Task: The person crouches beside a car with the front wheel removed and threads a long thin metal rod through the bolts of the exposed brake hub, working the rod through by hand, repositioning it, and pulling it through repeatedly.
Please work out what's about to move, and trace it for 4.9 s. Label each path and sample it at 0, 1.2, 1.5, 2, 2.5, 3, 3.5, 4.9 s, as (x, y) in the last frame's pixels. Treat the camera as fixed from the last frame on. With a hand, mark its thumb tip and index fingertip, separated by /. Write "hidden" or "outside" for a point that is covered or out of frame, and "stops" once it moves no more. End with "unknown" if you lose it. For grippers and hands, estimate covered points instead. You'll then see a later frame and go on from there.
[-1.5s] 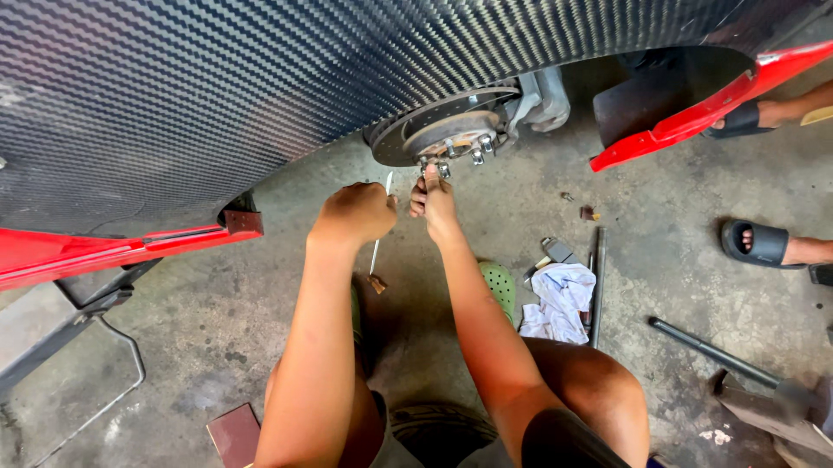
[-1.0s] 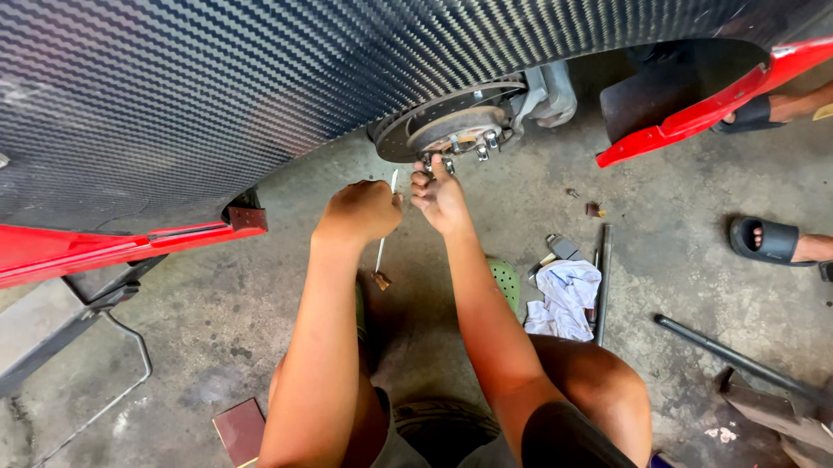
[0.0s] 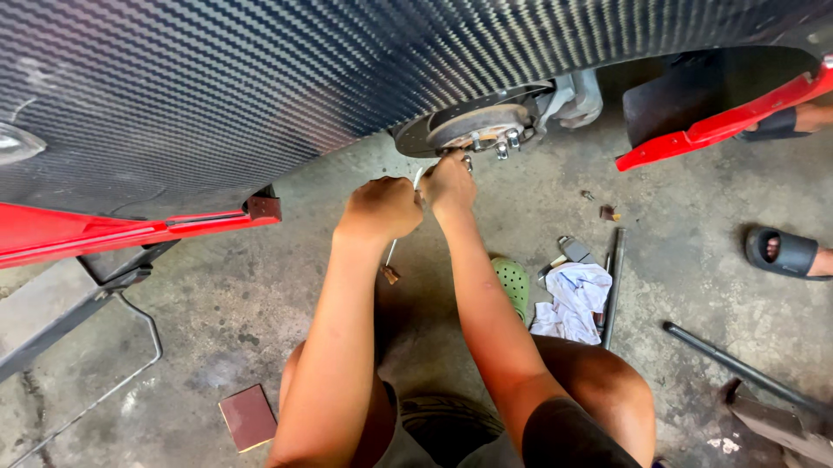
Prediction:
right hand: (432, 170)/(454, 158) (461, 148)/(439, 170) (473, 159)/(435, 181) (464, 156)/(436, 170) (456, 158)/(442, 170) (436, 166)/(453, 171) (461, 159)/(442, 179) (447, 165)/(452, 175)

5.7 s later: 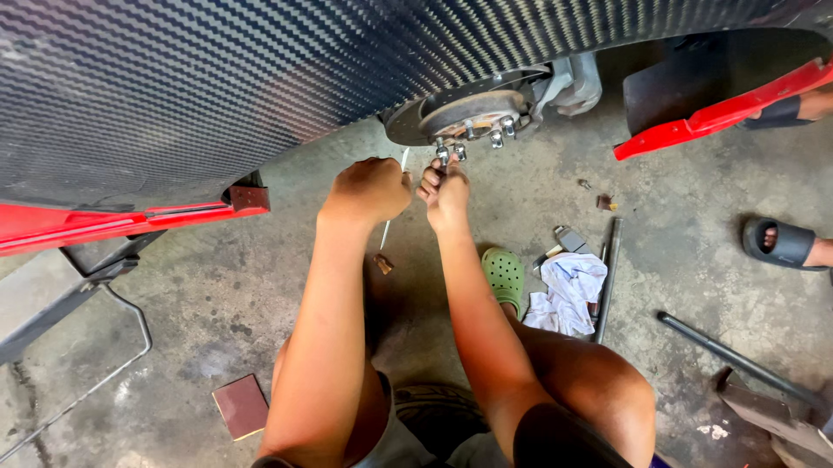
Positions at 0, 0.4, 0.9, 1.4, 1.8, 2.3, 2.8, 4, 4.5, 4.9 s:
thin metal hacksaw blade: (394, 199) (392, 198) (392, 197) (385, 197) (388, 197) (389, 197) (393, 195) (388, 205) (406, 200) (430, 234)
chrome lug nut: (442, 156) (442, 155) (442, 153) (441, 155) (442, 150) (443, 150) (443, 156) (537, 282) hidden hidden
left hand: (403, 179)/(387, 191) (400, 179)/(385, 190) (402, 177)/(386, 190) (396, 179)/(379, 189) (399, 176)/(381, 185) (401, 175)/(383, 187) (404, 176)/(386, 186) (400, 186)/(379, 194) (415, 205)/(406, 204) (441, 239)/(434, 239)
right hand: (453, 155)/(437, 167) (454, 158)/(430, 170) (443, 153)/(442, 167) (451, 150)/(435, 165) (437, 148)/(439, 160) (448, 150)/(438, 159) (438, 163)/(450, 167) (530, 269)/(541, 271) (484, 222)/(494, 213) (461, 228)/(466, 226)

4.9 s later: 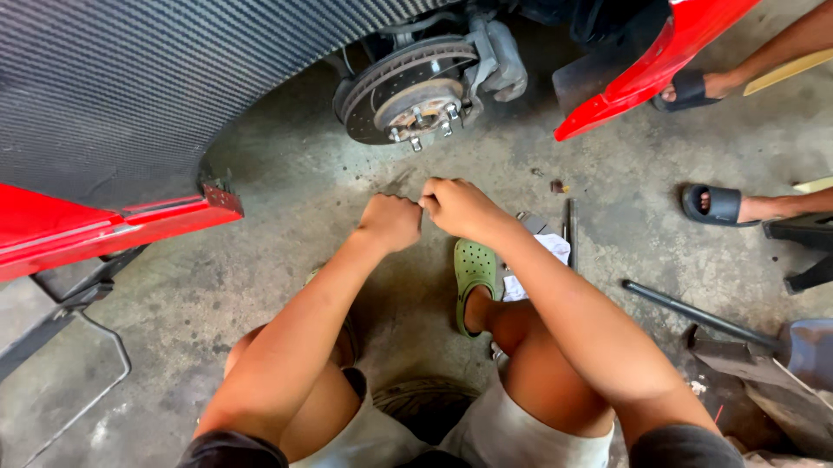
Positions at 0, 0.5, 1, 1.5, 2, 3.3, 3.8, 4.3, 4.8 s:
thin metal hacksaw blade: (397, 216) (410, 195) (332, 169) (322, 151) (321, 147) (334, 153) (333, 156) (329, 152) (282, 155)
left hand: (408, 222)/(402, 225) (430, 190)/(428, 194) (372, 162)/(377, 155) (365, 151)/(375, 147) (369, 151)/(373, 155) (379, 155)/(381, 157) (375, 155)/(379, 154) (372, 156)/(374, 158) (344, 167)/(345, 169)
right hand: (421, 201)/(427, 201) (466, 165)/(460, 162) (461, 179)/(466, 171) (464, 194)/(472, 189) (478, 199)/(484, 193) (478, 196)/(483, 188) (472, 198)/(478, 190) stops

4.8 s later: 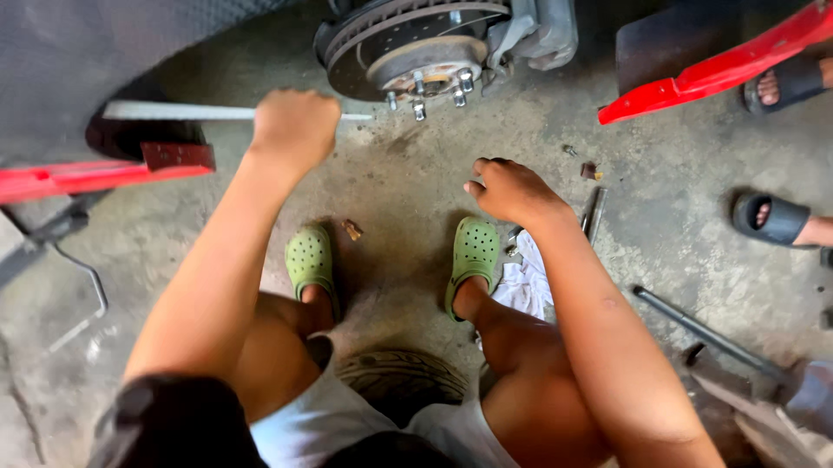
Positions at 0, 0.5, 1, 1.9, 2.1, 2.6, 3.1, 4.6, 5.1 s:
thin metal hacksaw blade: (243, 113) (321, 146) (340, 174) (311, 192) (314, 188) (315, 202) (308, 191) (332, 116) (336, 117)
left hand: (321, 134)/(323, 136) (370, 163)/(382, 154) (366, 175)/(379, 167) (334, 201)/(348, 194) (341, 199)/(354, 194) (366, 204)/(375, 201) (350, 197)/(354, 190) (346, 128)/(360, 111) (350, 132)/(364, 108)
right hand: (469, 187)/(480, 175) (450, 171)/(457, 148) (423, 167)/(422, 163) (418, 92)/(428, 96) (403, 127)/(420, 126) (405, 207)/(418, 203) (410, 188)/(411, 184) (418, 128)/(420, 110) (416, 119)/(420, 107)

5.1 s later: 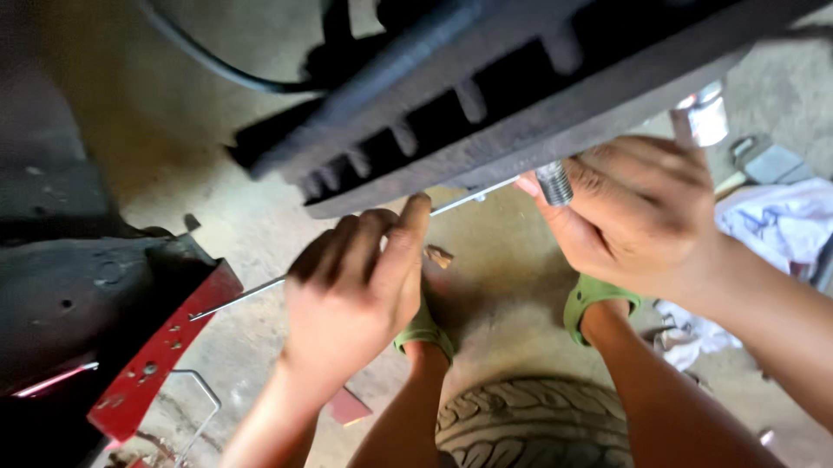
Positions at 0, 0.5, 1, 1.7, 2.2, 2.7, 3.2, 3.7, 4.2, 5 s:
thin metal hacksaw blade: (371, 241) (371, 254) (377, 246) (359, 256) (359, 261) (363, 254) (361, 255) (365, 253) (368, 250) (369, 257)
left hand: (405, 243)/(418, 200) (414, 248)/(423, 220) (429, 244)/(445, 201) (430, 235)/(450, 203) (434, 243)/(448, 192) (429, 242)/(446, 200) (433, 229)/(452, 195) (444, 219)/(454, 198) (435, 234)/(457, 201) (447, 214)/(456, 196)
right hand: (535, 178)/(542, 158) (574, 194)/(582, 193) (589, 198)/(624, 212) (564, 189)/(582, 195) (547, 182)/(544, 167) (545, 182)/(547, 173) (557, 181)/(549, 171) (558, 172)/(559, 176) (557, 168)/(553, 167) (570, 169)/(572, 172)

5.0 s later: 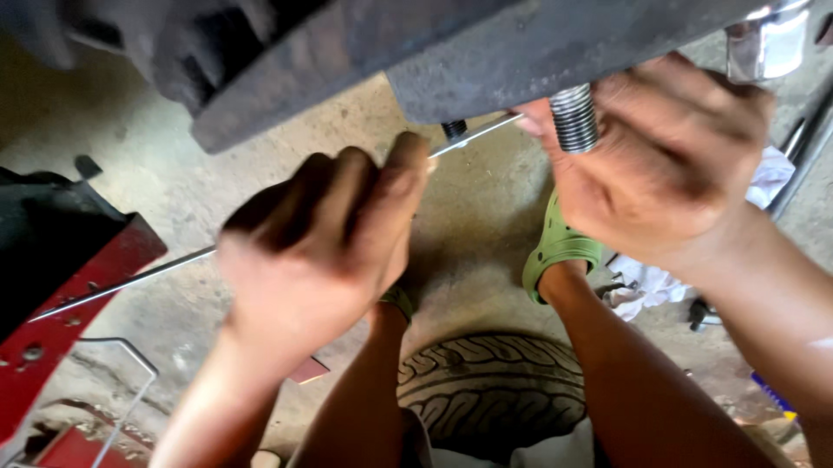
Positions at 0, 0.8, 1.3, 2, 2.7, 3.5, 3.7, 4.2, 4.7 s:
thin metal hacksaw blade: (306, 211) (309, 206) (306, 216) (283, 217) (314, 223) (335, 223) (335, 233) (321, 205) (262, 241)
left hand: (403, 160)/(413, 137) (397, 166)/(408, 155) (389, 171)/(398, 154) (340, 181)/(332, 174) (371, 207)/(364, 197) (378, 209)/(377, 198) (355, 225)/(354, 214) (356, 193)/(354, 178) (369, 168)/(378, 154)
right hand: (547, 111)/(549, 114) (557, 118)/(536, 110) (545, 118)/(524, 119) (505, 150)/(501, 128) (452, 134)/(460, 175) (531, 157)/(499, 139) (480, 188)/(460, 161) (514, 167)/(494, 155) (530, 145)/(523, 118)

